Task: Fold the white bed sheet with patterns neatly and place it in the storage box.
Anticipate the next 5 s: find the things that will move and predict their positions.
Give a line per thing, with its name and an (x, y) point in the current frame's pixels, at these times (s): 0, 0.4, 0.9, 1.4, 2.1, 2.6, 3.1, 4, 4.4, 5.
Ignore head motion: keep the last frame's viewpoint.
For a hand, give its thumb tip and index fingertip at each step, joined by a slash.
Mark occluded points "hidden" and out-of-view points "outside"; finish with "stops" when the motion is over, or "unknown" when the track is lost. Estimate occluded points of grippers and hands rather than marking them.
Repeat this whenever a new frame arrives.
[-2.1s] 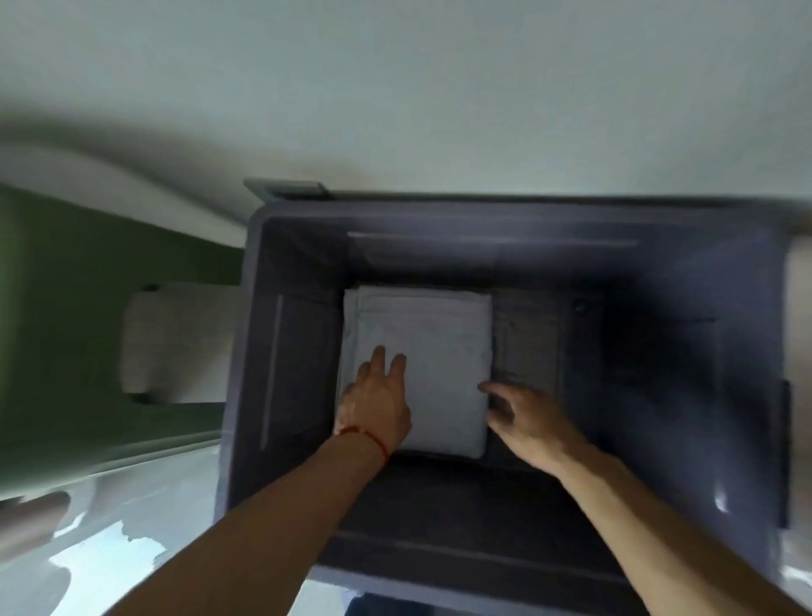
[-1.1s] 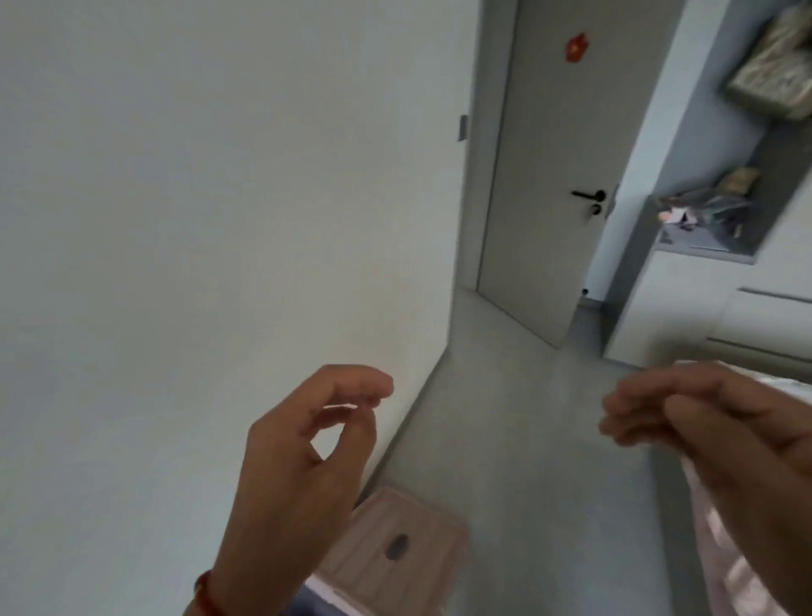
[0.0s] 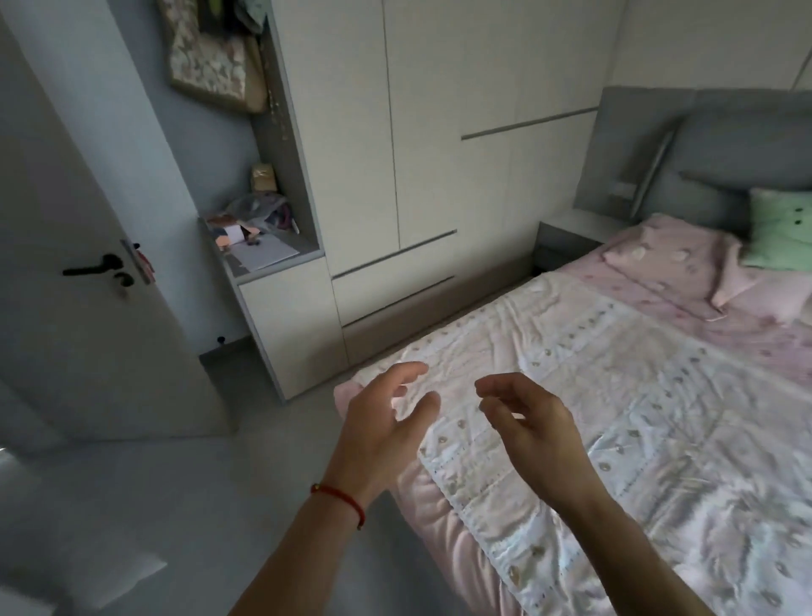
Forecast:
white and pink patterned bed sheet: (647, 438) (647, 438) (647, 438) (647, 438) (647, 438) (647, 438) (575, 311) (570, 265) (525, 271) (500, 316)
left hand: (437, 395)/(434, 368) (408, 269)/(416, 255) (378, 210)/(387, 201) (387, 198)/(397, 193) (480, 214)/(490, 212) (530, 243)/(539, 246) (550, 277)/(555, 278) (513, 255)/(514, 262) (478, 262)/(476, 264) (419, 293)/(417, 293)
right hand: (489, 400)/(478, 387) (433, 288)/(424, 278) (393, 229)/(387, 222) (397, 219)/(396, 212) (481, 218)/(481, 214) (537, 259)/(544, 267) (532, 298)/(555, 298) (517, 249)/(509, 256) (481, 255)/(485, 262) (395, 306)/(393, 314)

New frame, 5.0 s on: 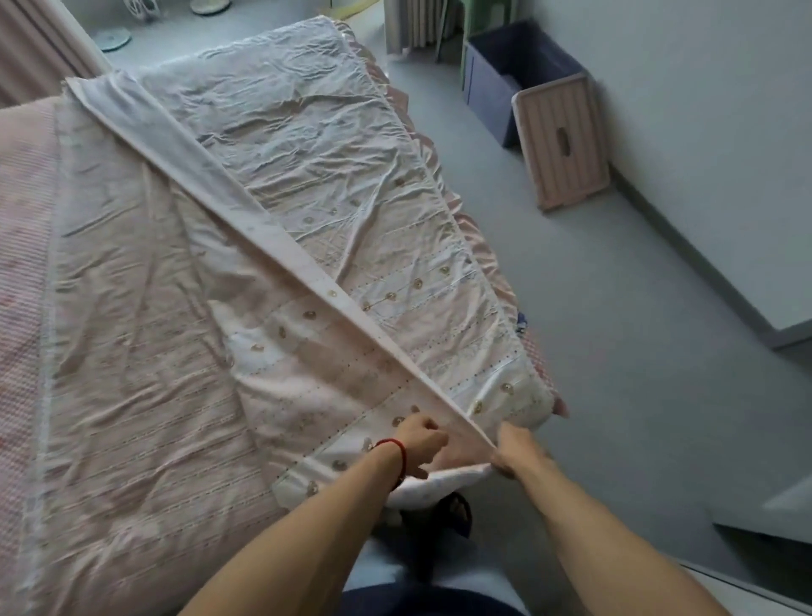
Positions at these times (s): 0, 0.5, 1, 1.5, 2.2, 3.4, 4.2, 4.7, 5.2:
white and pink patterned bed sheet: (336, 260) (290, 244) (290, 244) (290, 244) (290, 244) (290, 244) (290, 244) (166, 87) (182, 73)
left hand: (440, 439)/(443, 442) (494, 307)/(497, 304) (657, 91)/(651, 79) outside outside outside (166, 23)/(156, 40) (161, 87)/(142, 96) (159, 90)/(179, 111)
right hand: (492, 450)/(495, 441) (563, 374)/(552, 371) (697, 128)/(687, 121) outside outside outside (135, 6)/(135, 14) (86, 86)/(66, 93) (146, 58)/(140, 57)

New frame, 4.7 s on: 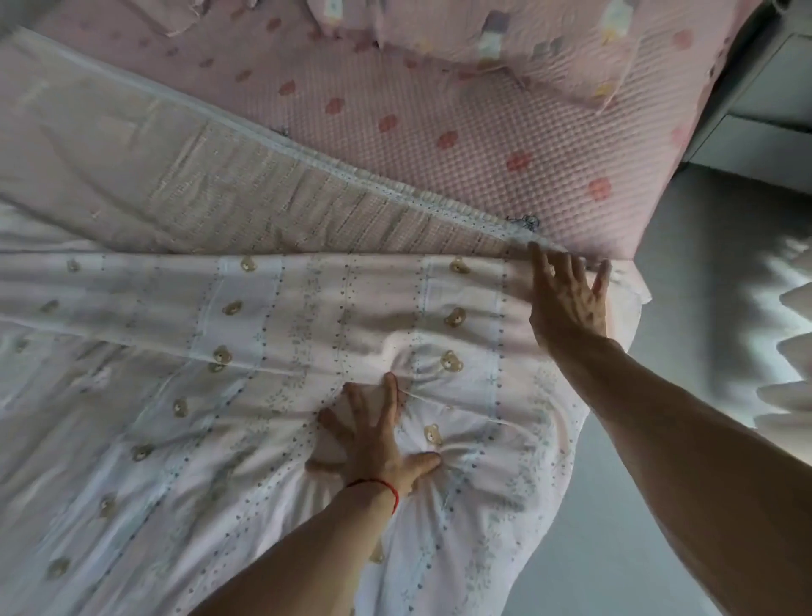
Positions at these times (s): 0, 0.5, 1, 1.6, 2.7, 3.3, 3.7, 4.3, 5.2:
white and pink patterned bed sheet: (254, 406) (191, 465) outside outside outside outside outside outside outside
left hand: (442, 455)/(387, 373) (393, 428)/(382, 433) outside outside outside outside outside outside outside
right hand: (557, 302)/(545, 249) (553, 514)/(542, 494) outside outside outside outside outside outside outside

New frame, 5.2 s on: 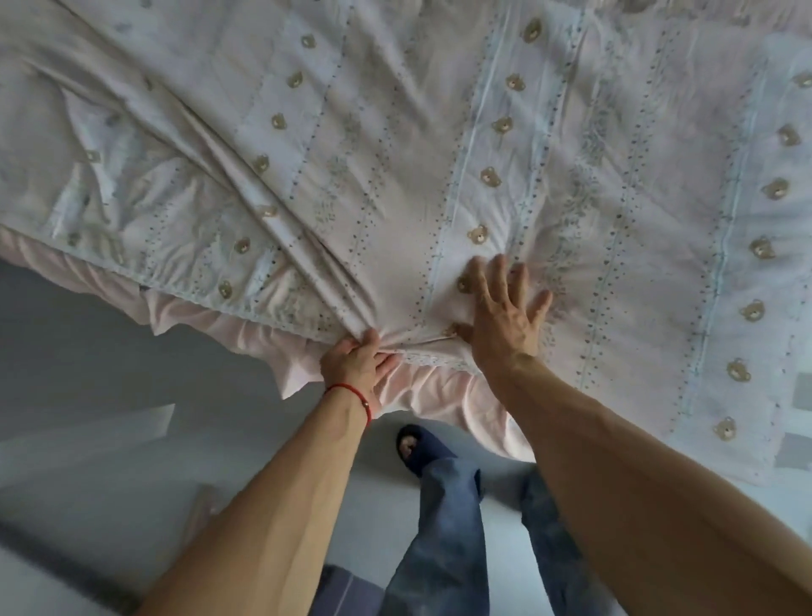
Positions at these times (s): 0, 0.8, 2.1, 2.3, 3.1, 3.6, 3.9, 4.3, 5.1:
white and pink patterned bed sheet: (393, 191) (369, 162) (305, 150) (297, 157) (246, 145) (231, 143) (206, 135) (190, 125) (235, 134)
left hand: (378, 333)/(381, 337) (360, 289)/(354, 292) (250, 255)/(258, 271) (229, 258)/(228, 269) (168, 269)/(176, 275) (175, 285)/(180, 291) (142, 246)/(147, 263) (99, 183)/(102, 184) (126, 221)/(136, 247)
right hand: (463, 326)/(483, 253) (499, 320)/(483, 256) (375, 332)/(361, 351) (364, 324)/(346, 341) (270, 306)/(274, 318) (254, 308)/(243, 324) (160, 229)/(176, 233) (178, 237)/(215, 212) (186, 239)/(237, 211)

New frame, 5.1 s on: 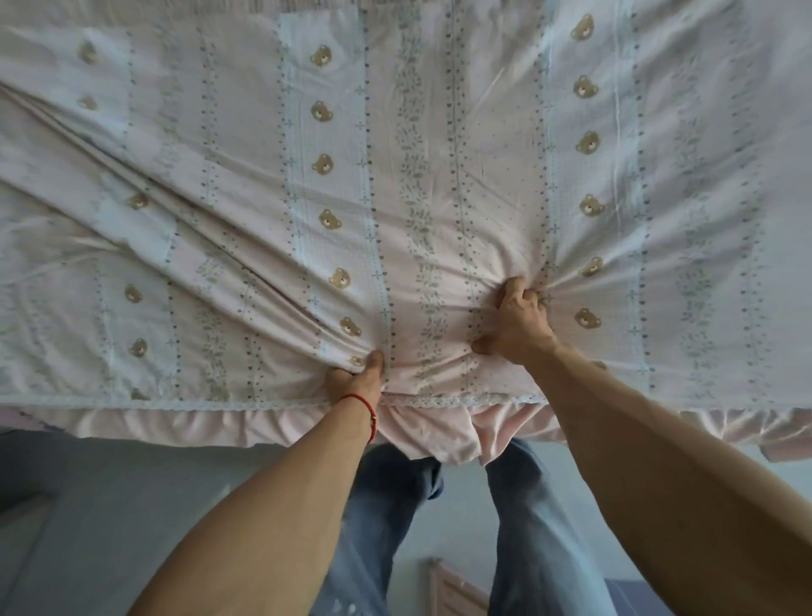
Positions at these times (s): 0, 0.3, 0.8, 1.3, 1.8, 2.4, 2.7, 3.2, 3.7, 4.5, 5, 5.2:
white and pink patterned bed sheet: (482, 203) (463, 216) (440, 246) (424, 245) (365, 242) (326, 235) (303, 227) (232, 224) (170, 227) (48, 244) (53, 259) (77, 254)
left hand: (379, 349)/(369, 370) (379, 342)/(369, 366) (320, 343)/(325, 336) (315, 389)/(307, 382) (246, 397)/(249, 403) (172, 380)/(178, 378) (124, 347)/(139, 348) outside/(23, 263) outside outside outside outside
right hand: (471, 346)/(511, 291) (469, 348)/(509, 294) (427, 386)/(419, 418) (412, 395)/(407, 415) (276, 354)/(288, 353) (269, 367)/(283, 330) (201, 357)/(189, 290) (227, 333)/(215, 281) (235, 345)/(218, 289) (55, 345)/(73, 351) (57, 385)/(59, 392) (58, 392)/(69, 395)

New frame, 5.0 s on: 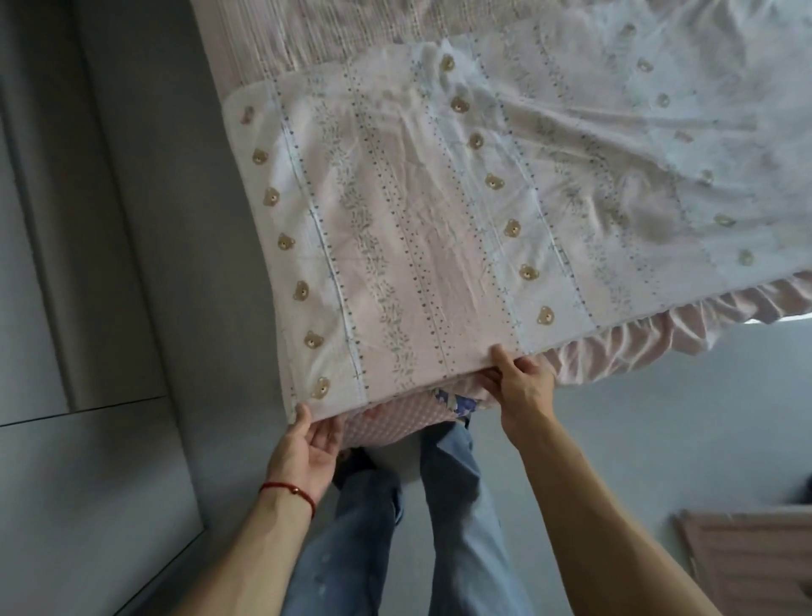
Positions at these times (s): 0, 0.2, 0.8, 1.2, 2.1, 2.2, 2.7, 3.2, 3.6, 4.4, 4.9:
white and pink patterned bed sheet: (546, 191) (545, 189) (568, 184) (556, 186) (520, 184) (524, 185) (536, 179) (522, 175) (516, 163) (501, 182) (492, 150)
left hand: (310, 401)/(324, 397) (315, 411)/(320, 411) (411, 243)/(418, 175) (413, 244)/(405, 140) (407, 249)/(414, 147) (401, 247)/(431, 179) (445, 332)/(444, 337) (433, 369)/(431, 361) (416, 347)/(417, 353) (408, 366)/(412, 361) (289, 128)/(298, 87)
right hand: (491, 348)/(487, 358) (487, 357)/(485, 364) (412, 340)/(469, 261) (461, 345)/(461, 272) (410, 337)/(487, 342) (407, 348)/(470, 372) (395, 359)/(427, 364) (375, 384)/(412, 388) (361, 361)/(360, 370) (354, 395)/(344, 401) (306, 322)/(300, 331)

